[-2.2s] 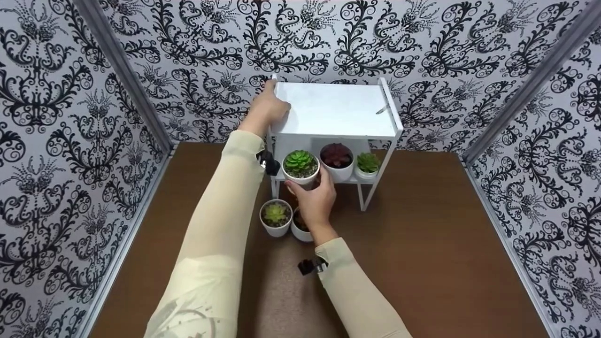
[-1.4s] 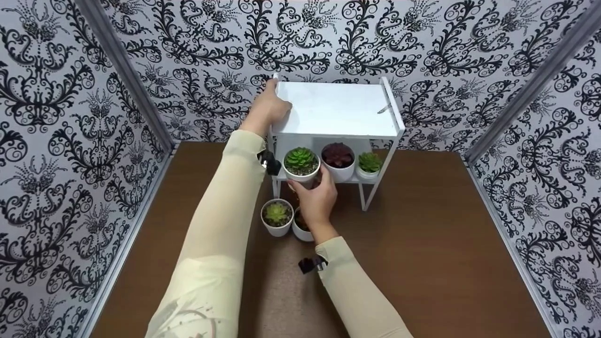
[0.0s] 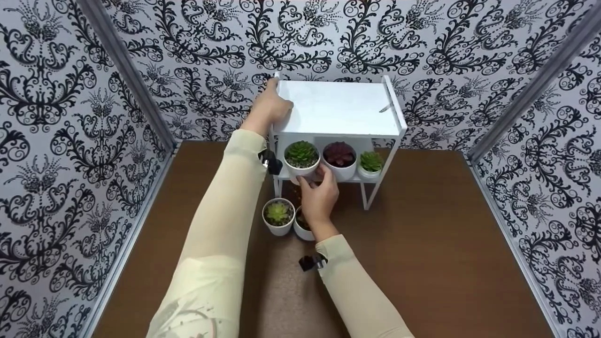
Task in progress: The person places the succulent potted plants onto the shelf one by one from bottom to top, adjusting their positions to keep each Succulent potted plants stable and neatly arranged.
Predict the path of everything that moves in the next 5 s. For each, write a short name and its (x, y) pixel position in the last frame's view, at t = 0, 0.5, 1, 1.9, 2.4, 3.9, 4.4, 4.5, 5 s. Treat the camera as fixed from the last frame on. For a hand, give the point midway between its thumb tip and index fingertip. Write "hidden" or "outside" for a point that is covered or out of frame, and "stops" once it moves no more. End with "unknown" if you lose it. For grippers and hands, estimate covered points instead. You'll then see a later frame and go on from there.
right hand: (309, 173) (311, 175) (313, 179) (311, 184) (311, 187) (309, 200) (310, 204) (311, 206) (309, 209)

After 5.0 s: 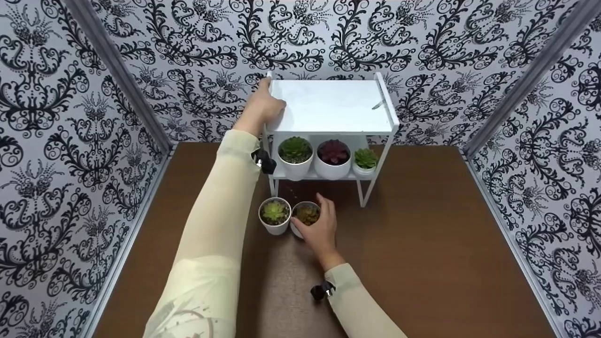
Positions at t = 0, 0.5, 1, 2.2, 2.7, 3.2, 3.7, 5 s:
right hand: (305, 208) (306, 211) (307, 214) (309, 219) (309, 220) (309, 220) (308, 220) (311, 214)

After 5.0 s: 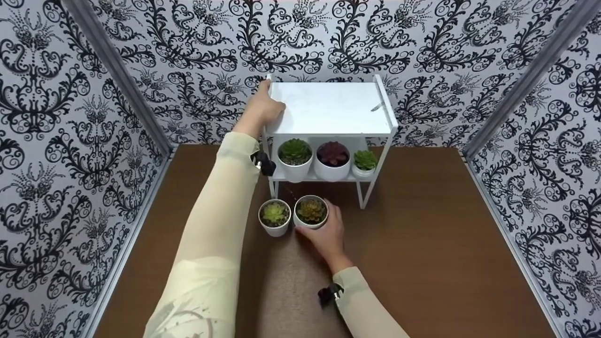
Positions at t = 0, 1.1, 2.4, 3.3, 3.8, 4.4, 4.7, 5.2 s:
orange succulent in round white pot: (311, 213) (313, 211) (318, 203) (325, 198) (331, 192) (338, 186) (342, 183) (350, 176)
right hand: (311, 215) (312, 214) (317, 205) (324, 200) (331, 195) (338, 188) (342, 185) (351, 179)

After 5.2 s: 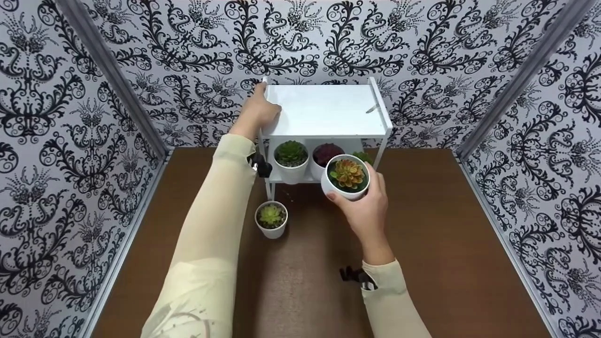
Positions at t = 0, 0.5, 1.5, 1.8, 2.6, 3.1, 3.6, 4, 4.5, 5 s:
orange succulent in round white pot: (346, 177) (352, 170) (365, 157) (369, 152) (373, 141) (376, 137) (376, 133) (373, 129) (371, 126) (370, 124)
right hand: (347, 180) (353, 172) (367, 159) (371, 154) (376, 142) (380, 139) (381, 137) (377, 132) (377, 129) (377, 126)

